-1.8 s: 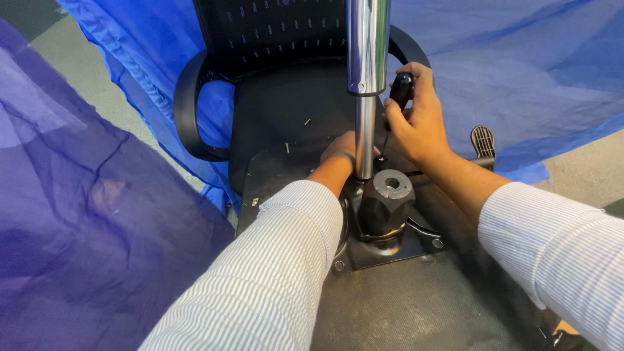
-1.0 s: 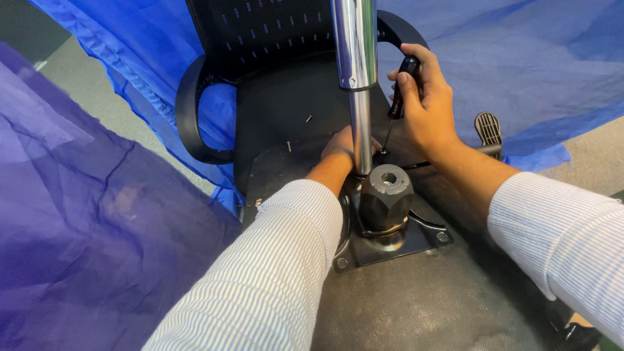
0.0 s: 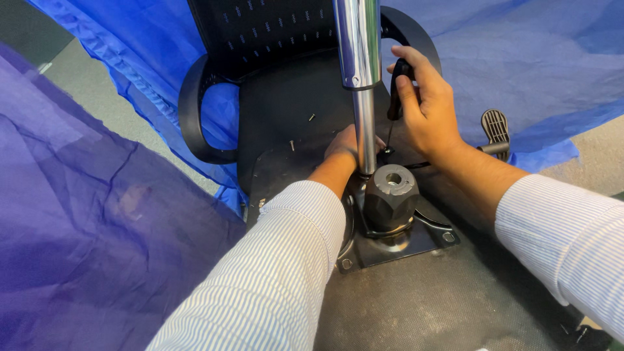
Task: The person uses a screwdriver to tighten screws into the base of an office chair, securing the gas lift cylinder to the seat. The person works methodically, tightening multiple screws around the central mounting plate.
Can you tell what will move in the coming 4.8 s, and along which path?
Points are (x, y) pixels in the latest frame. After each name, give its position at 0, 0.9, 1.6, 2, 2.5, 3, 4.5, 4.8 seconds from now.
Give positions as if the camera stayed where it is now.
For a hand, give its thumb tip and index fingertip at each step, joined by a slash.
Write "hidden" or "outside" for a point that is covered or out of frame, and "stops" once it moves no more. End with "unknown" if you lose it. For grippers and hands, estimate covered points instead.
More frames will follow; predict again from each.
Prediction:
right hand: (398, 77)/(394, 48) (409, 78)/(408, 55) (400, 79)/(402, 55) (397, 81)/(403, 56) (405, 74)/(411, 56) (392, 84)/(404, 56) (404, 70)/(408, 52) (405, 72)/(401, 56)

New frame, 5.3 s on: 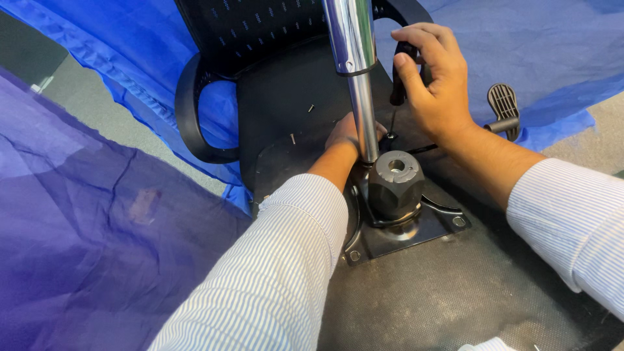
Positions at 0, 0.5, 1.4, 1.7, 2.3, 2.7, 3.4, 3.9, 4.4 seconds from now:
left hand: (376, 135)/(380, 132) (377, 137)/(381, 132) (381, 133)/(382, 132) (382, 132)/(381, 130) (380, 134)/(382, 130) (380, 134)/(381, 133) (379, 122)/(380, 124) stops
right hand: (402, 60)/(397, 36) (399, 59)/(401, 35) (404, 56)/(396, 34) (401, 50)/(396, 28) (414, 49)/(405, 23) (403, 48)/(398, 29) (400, 57)/(394, 33) (401, 58)/(391, 32) (395, 62)/(389, 33)

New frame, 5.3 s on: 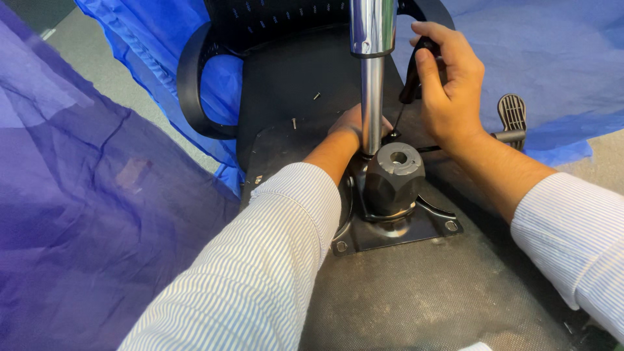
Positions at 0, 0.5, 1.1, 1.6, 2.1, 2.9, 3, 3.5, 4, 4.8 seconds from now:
right hand: (420, 51)/(417, 30) (425, 49)/(423, 24) (431, 52)/(426, 27) (429, 49)/(419, 27) (420, 51)/(416, 33) (425, 52)/(428, 30) (424, 49)/(427, 27) (428, 56)/(423, 31) (430, 50)/(426, 33) (435, 52)/(428, 31)

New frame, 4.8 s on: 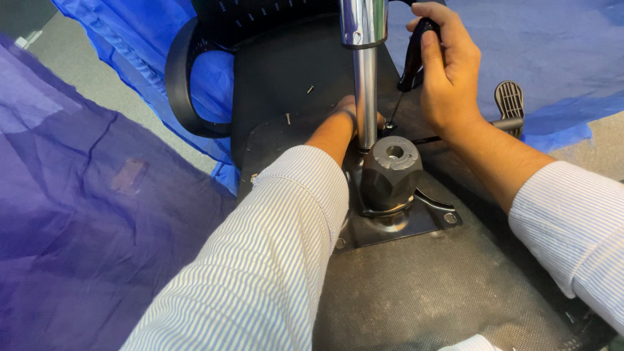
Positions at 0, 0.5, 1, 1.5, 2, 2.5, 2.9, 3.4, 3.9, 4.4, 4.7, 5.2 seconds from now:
left hand: (387, 119)/(378, 119) (383, 120)/(372, 113) (382, 122)/(376, 117) (384, 123)/(377, 114) (396, 122)/(398, 110) (407, 117)/(393, 111) (407, 118)/(390, 108) (389, 125)/(394, 115) (383, 124)/(390, 121) (388, 110)/(387, 108) (402, 117)/(395, 113) (402, 119)/(386, 115)
right hand: (428, 40)/(419, 18) (425, 33)/(415, 19) (420, 38)/(416, 12) (418, 37)/(415, 10) (417, 37)/(421, 10) (396, 56)/(416, 7) (397, 49)/(409, 26) (408, 55)/(407, 63) (395, 79)/(396, 64) (398, 76)/(393, 69) (391, 79)/(385, 71) (397, 73)/(397, 59)

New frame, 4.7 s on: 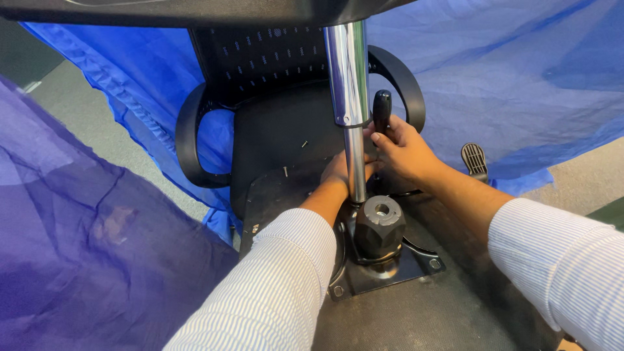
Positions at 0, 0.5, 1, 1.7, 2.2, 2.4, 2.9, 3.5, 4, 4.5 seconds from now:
right hand: (373, 135)/(367, 128) (377, 132)/(376, 119) (371, 139)/(380, 125) (374, 134)/(377, 119) (372, 133)/(377, 118) (371, 127)/(370, 107) (373, 127)/(374, 101) (372, 132)/(368, 108) (370, 132)/(367, 108) (373, 130)/(373, 106)

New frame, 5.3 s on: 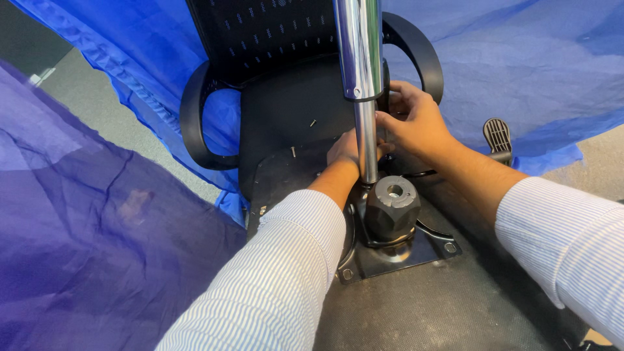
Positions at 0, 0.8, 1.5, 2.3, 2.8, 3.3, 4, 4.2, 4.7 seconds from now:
right hand: (378, 116)/(380, 88) (380, 106)/(378, 80) (379, 115)/(379, 91) (378, 106)/(376, 79) (379, 108)/(380, 77) (378, 109)/(378, 85) (378, 109)/(378, 83) (379, 103)/(376, 70) (378, 105)/(373, 77)

